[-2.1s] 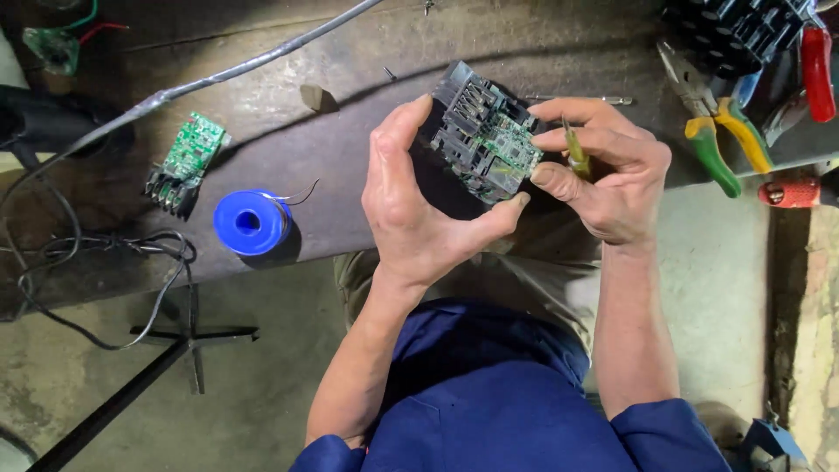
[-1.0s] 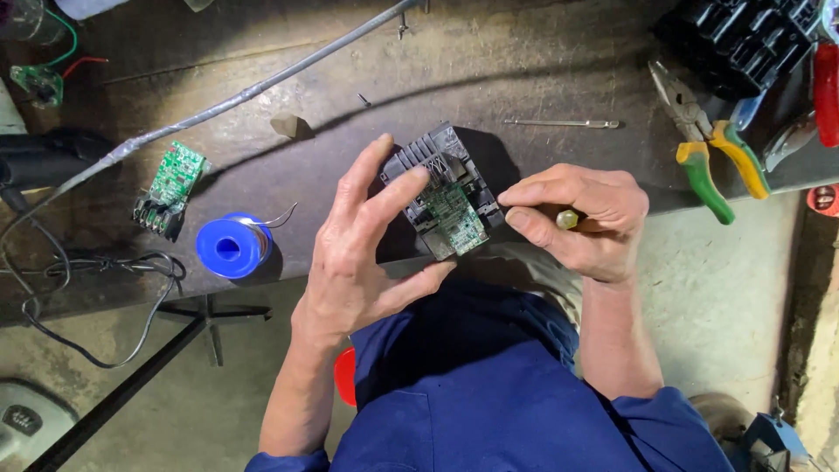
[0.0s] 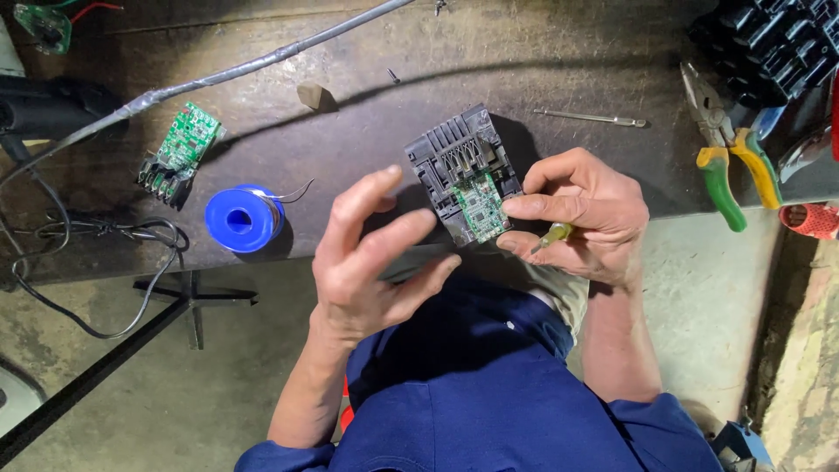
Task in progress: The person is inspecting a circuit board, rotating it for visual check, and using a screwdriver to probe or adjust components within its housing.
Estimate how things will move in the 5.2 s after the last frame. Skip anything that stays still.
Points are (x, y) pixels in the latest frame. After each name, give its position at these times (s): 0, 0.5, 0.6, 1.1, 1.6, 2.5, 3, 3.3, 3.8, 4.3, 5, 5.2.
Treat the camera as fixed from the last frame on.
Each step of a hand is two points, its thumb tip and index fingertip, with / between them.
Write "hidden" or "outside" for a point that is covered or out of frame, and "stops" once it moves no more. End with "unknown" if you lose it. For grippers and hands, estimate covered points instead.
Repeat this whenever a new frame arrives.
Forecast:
black battery pack with green circuit board: (465, 176) (466, 175) (466, 173) (469, 172) (475, 170) (491, 165) (494, 159) stops
yellow-handled screwdriver: (554, 235) (624, 201) (610, 196) (605, 311) (693, 350) (678, 188) (645, 161) (640, 153) (629, 153) (631, 150) (619, 158) (621, 163)
left hand: (452, 259)/(425, 218) (460, 244)/(459, 229) (458, 246)/(457, 232) (457, 238)/(455, 230) (481, 255)/(453, 210) (513, 218)/(461, 139) (516, 213)/(462, 136) (525, 218)/(459, 136) (523, 214)/(460, 134) stops
right hand: (498, 243)/(513, 196) (582, 207)/(567, 189) (592, 215)/(581, 166) (533, 407)/(606, 310) (616, 400)/(631, 308) (595, 200)/(665, 180) (572, 180)/(628, 154) (565, 175)/(604, 156) (552, 178)/(571, 161) (554, 177)/(603, 151) (548, 178)/(544, 167) (545, 181)/(542, 168)

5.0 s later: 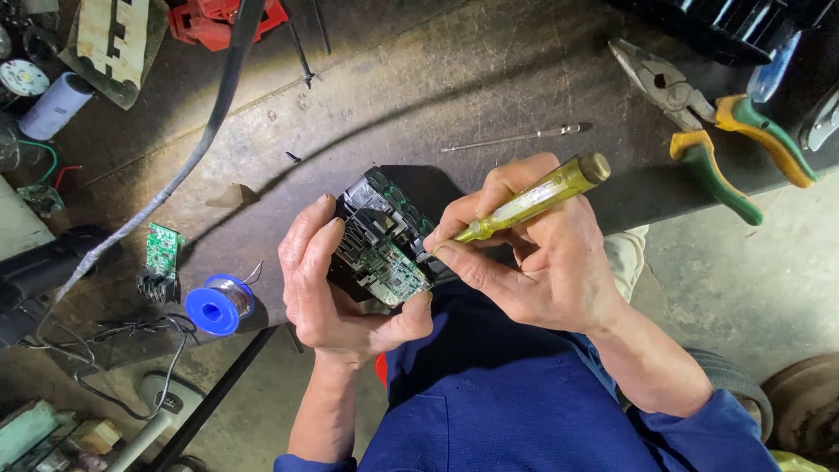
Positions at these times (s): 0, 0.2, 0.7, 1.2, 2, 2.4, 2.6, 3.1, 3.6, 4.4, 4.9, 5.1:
black battery pack with green circuit board: (383, 237) (381, 237) (377, 243) (378, 243) (374, 246) (373, 247) stops
yellow-handled screwdriver: (522, 207) (524, 213) (527, 206) (527, 213) (530, 231) (516, 251) (510, 267) (522, 244) (524, 257) (527, 295) (534, 274) (536, 277)
left hand: (421, 284)/(339, 226) (422, 286)/(337, 225) (418, 290)/(336, 229) (415, 286)/(338, 230) (419, 294)/(341, 232) (418, 296)/(339, 232) (419, 300)/(340, 233) (415, 302)/(336, 235) (415, 300)/(338, 235) (411, 300)/(337, 234) (418, 296)/(337, 236) (421, 299)/(339, 240)
right hand: (439, 251)/(438, 234) (438, 253)/(436, 237) (444, 247)/(462, 237) (439, 247)/(465, 238) (434, 257)/(481, 244) (439, 269)/(441, 254) (429, 273)/(432, 253) (428, 261)/(448, 257) (432, 266)/(446, 261) (438, 276)/(492, 304) (451, 265)/(504, 263) (449, 268)/(501, 271)

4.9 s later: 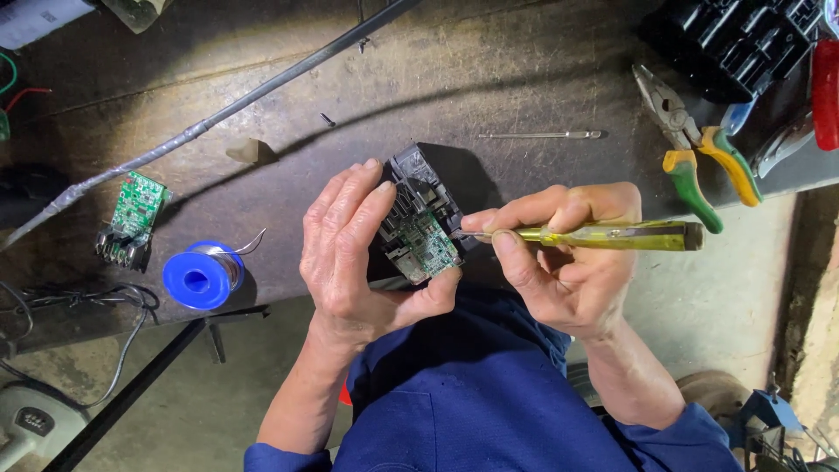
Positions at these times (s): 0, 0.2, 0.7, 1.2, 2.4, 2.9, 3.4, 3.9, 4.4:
yellow-handled screwdriver: (593, 236) (593, 239) (593, 226) (595, 210) (588, 209) (591, 212) (583, 229) (583, 238) (588, 221)
left hand: (457, 263)/(387, 193) (458, 266)/(390, 197) (451, 254)/(448, 236) (454, 262)/(425, 238) stops
right hand: (503, 230)/(566, 225) (502, 232)/(562, 233) (505, 223)/(544, 238) (512, 222)/(565, 208) (495, 219)/(489, 218) (500, 218)/(497, 224) (487, 226)/(497, 233) (491, 232)/(525, 251) (493, 226)/(518, 221)

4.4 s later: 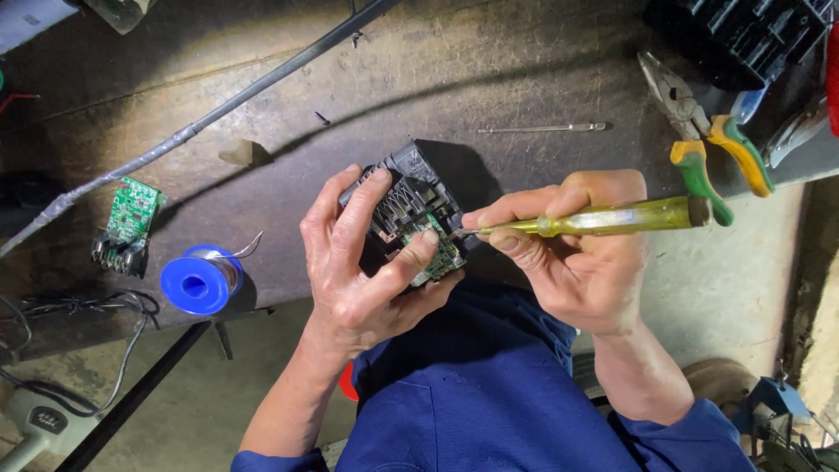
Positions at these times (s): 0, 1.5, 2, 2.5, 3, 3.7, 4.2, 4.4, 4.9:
black battery pack with green circuit board: (412, 211) (411, 217) (413, 213) (414, 222) (412, 218) (413, 218) (424, 247) (418, 244) (416, 239)
yellow-handled screwdriver: (594, 222) (584, 220) (586, 211) (601, 206) (597, 221) (586, 245) (609, 192) (573, 198) (560, 213)
left hand: (458, 265)/(428, 240) (459, 263)/(426, 242) (456, 261)/(430, 240) (461, 268)/(428, 246) (460, 264)/(429, 243) (459, 266)/(429, 242) (485, 287)/(434, 267) stops
right hand: (496, 228)/(522, 222) (490, 232)/(534, 220) (488, 228)/(511, 219) (507, 223)/(561, 200) (499, 228)/(555, 218) (493, 238)/(524, 250) (496, 200)/(493, 204) (463, 213)/(512, 204) (449, 211)/(505, 231)

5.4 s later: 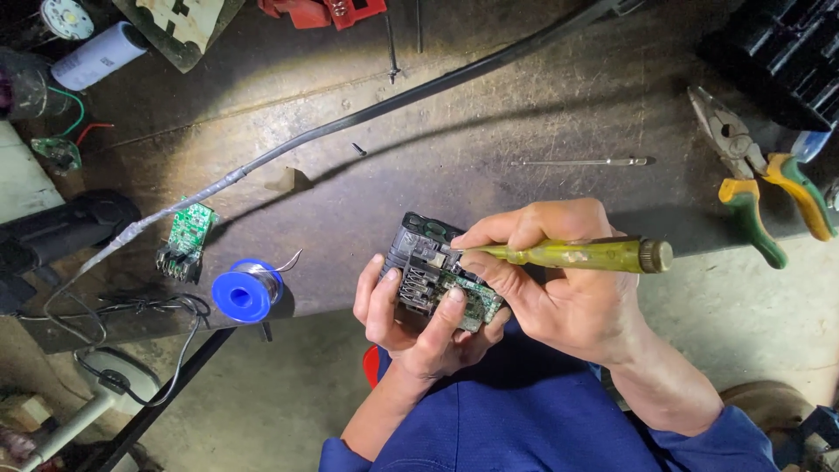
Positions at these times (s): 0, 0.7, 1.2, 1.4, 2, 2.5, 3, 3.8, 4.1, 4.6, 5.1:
black battery pack with green circuit board: (443, 270) (439, 268) (436, 269) (437, 261) (433, 265) (432, 260) (425, 259) (414, 263) stops
yellow-handled screwdriver: (572, 253) (701, 277) (680, 242) (659, 234) (719, 361) (538, 412) (519, 376) (517, 372) (518, 370) (511, 373) (489, 392)
left hand: (494, 318)/(454, 294) (488, 326)/(415, 310) (467, 332)/(393, 304) (461, 322)/(396, 296) (453, 326)/(415, 311) (452, 327)/(420, 306) (443, 324)/(416, 311) (414, 322)/(381, 296) (401, 311)/(391, 309) (400, 309)/(385, 313) (397, 307)/(383, 311)
right hand: (475, 256)/(521, 244) (579, 242)/(602, 253) (588, 241)/(596, 252) (581, 240)/(612, 226) (673, 353)/(646, 314) (451, 356)/(474, 360) (439, 320)/(470, 329) (435, 324)/(466, 325) (437, 326)/(469, 329) (434, 334)/(467, 332) (428, 334)/(456, 346)

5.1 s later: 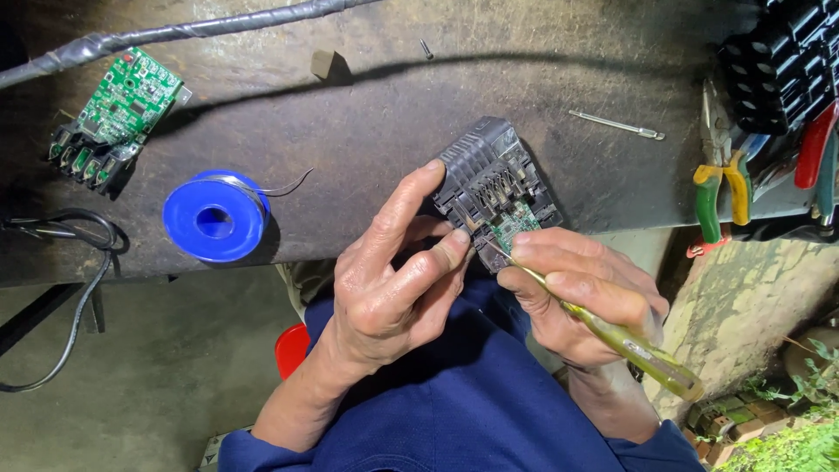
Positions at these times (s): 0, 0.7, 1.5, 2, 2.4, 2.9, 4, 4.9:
black battery pack with green circuit board: (498, 191) (492, 195) (487, 184) (486, 192) (487, 201) (486, 209) (501, 216) (505, 204)
yellow-handled screwdriver: (606, 328) (626, 308) (642, 298) (631, 295) (631, 273) (630, 289) (818, 367) (673, 149)
left hand: (469, 244)/(453, 248) (467, 248)/(452, 255) (458, 240)/(451, 239) (461, 242)/(447, 250) (451, 242)/(444, 261) (436, 247)/(439, 242) (449, 254)/(438, 249) (514, 258)/(478, 217)
right hand: (504, 276)/(562, 283) (520, 268)/(568, 262) (515, 255)/(564, 249) (498, 252)/(542, 250) (501, 253)/(539, 248) (497, 255)/(526, 256) (639, 301)/(683, 294) (627, 179)/(629, 178)

